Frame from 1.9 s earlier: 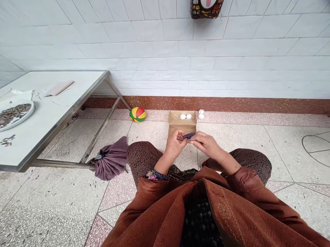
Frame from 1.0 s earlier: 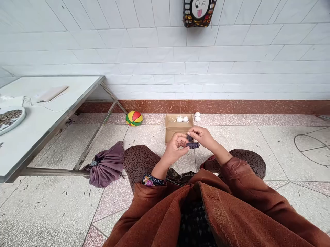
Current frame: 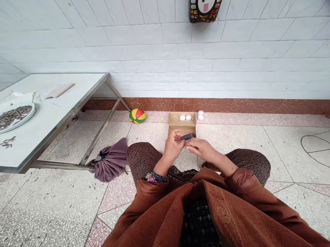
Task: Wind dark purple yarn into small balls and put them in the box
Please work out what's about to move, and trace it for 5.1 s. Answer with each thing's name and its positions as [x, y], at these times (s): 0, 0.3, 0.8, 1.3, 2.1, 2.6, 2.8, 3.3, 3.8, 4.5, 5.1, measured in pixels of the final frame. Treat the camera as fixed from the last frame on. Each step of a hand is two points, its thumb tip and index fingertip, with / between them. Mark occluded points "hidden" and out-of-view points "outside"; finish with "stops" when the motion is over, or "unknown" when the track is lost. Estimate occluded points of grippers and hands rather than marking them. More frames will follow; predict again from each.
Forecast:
dark purple yarn bundle: [188, 137] [190, 139] [192, 141] [190, 138] [190, 140] [182, 137] [181, 137] [192, 143] [189, 140] [186, 140] [186, 140]
left hand: [185, 141]/[181, 132] [189, 142]/[184, 132] [191, 145]/[190, 134] [192, 142]/[190, 137] [192, 145]/[191, 137] [184, 139]/[180, 135] [184, 138]/[179, 135] [195, 146]/[191, 142] [192, 144]/[187, 138] stops
right hand: [187, 148]/[186, 149] [191, 136]/[191, 139] [195, 133]/[194, 135] [192, 139]/[193, 143] [191, 143]/[192, 147] [192, 144]/[189, 144] [189, 146]/[188, 148] [193, 139]/[191, 141] [191, 145]/[190, 147] [194, 149]/[193, 151] [193, 145]/[191, 147]

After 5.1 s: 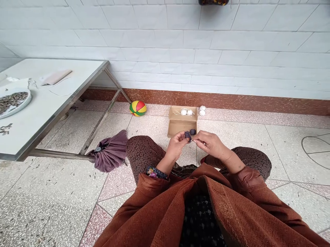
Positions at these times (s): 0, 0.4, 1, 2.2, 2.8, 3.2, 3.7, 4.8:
dark purple yarn bundle: [188, 136] [192, 138] [183, 134] [185, 137] [188, 135] [188, 129] [185, 115] [191, 118]
left hand: [191, 138]/[189, 132] [194, 142]/[190, 134] [186, 137]/[182, 132] [188, 140]/[186, 134] [191, 139]/[189, 131] [190, 133]/[188, 121] [187, 115]/[186, 113] [192, 121]/[191, 112]
right hand: [194, 141]/[192, 143] [192, 132]/[191, 135] [187, 144]/[187, 148] [190, 147]/[189, 149] [190, 136]/[190, 139] [192, 128]/[191, 130] [187, 121]/[188, 124] [192, 112]/[192, 115]

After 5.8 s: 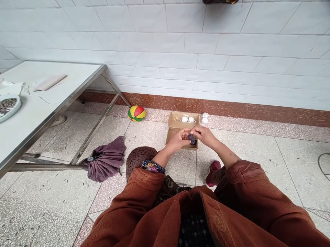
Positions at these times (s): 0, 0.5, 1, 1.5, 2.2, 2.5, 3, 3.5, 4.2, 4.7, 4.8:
dark purple yarn bundle: [192, 139] [185, 131] [193, 142] [184, 131] [189, 136] [184, 134] [185, 133] [186, 135] [184, 133] [189, 137] [189, 137]
left hand: [192, 143]/[192, 131] [186, 134]/[185, 129] [193, 146]/[193, 133] [185, 133]/[184, 129] [189, 138]/[190, 131] [186, 137]/[187, 132] [187, 136]/[188, 129] [188, 139]/[189, 132] [186, 135]/[189, 129] [191, 140]/[193, 129] [191, 140]/[192, 128]
right hand: [191, 132]/[192, 135] [188, 142]/[190, 145] [190, 135]/[192, 137] [189, 142]/[190, 144] [192, 134]/[192, 138] [188, 144]/[189, 147] [190, 135]/[190, 139] [189, 134]/[188, 138] [187, 139]/[188, 142] [188, 131]/[191, 133] [189, 130]/[191, 133]

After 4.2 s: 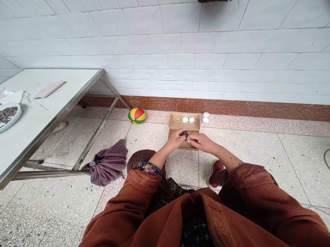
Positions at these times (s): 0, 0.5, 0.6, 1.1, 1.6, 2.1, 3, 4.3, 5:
dark purple yarn bundle: [185, 134] [190, 139] [190, 139] [182, 133] [181, 135] [188, 136] [183, 136] [185, 137] [187, 133]
left hand: [187, 137]/[190, 131] [192, 141]/[193, 131] [192, 142]/[193, 129] [185, 137]/[188, 131] [185, 139]/[184, 132] [191, 141]/[189, 134] [186, 139]/[187, 136] [188, 141]/[189, 136] [187, 136]/[183, 132]
right hand: [188, 141]/[189, 144] [189, 132]/[192, 135] [189, 132]/[192, 134] [188, 136]/[188, 139] [187, 147]/[189, 150] [190, 134]/[193, 139] [189, 142]/[185, 144] [190, 140]/[190, 142] [187, 142]/[187, 145]

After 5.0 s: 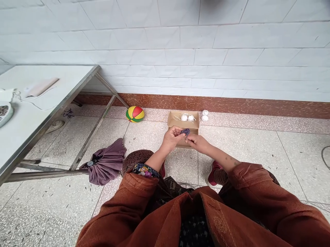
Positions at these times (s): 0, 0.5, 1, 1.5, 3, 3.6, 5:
dark purple yarn bundle: [186, 132] [192, 139] [183, 136] [188, 135] [189, 139] [183, 137] [183, 135]
left hand: [186, 135]/[182, 131] [192, 143]/[189, 138] [185, 140]/[183, 136] [188, 139]/[185, 133] [190, 144]/[188, 138] [187, 141]/[184, 137] [187, 138]/[183, 135]
right hand: [186, 141]/[186, 144] [190, 134]/[191, 138] [187, 139]/[186, 141] [185, 140]/[186, 144] [190, 134]/[190, 137] [190, 134]/[189, 136] [186, 140]/[185, 141]

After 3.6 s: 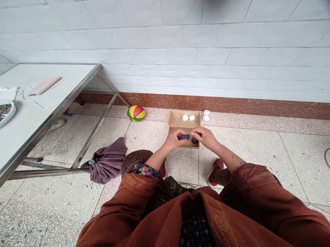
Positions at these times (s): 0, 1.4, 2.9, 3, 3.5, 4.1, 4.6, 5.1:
dark purple yarn bundle: [185, 137] [184, 135] [190, 140] [192, 140] [184, 135] stops
left hand: [188, 141]/[185, 137] [188, 138]/[184, 135] [191, 143]/[186, 139] [191, 144]/[188, 139] [185, 139]/[182, 130] [186, 136]/[188, 130] [189, 136]/[188, 135] [189, 138]/[185, 134]
right hand: [191, 134]/[191, 136] [188, 140]/[186, 141] [189, 135]/[189, 138] [190, 133]/[190, 137] [186, 140]/[186, 143] [187, 140]/[186, 142] [188, 138]/[187, 141] [191, 133]/[190, 136]

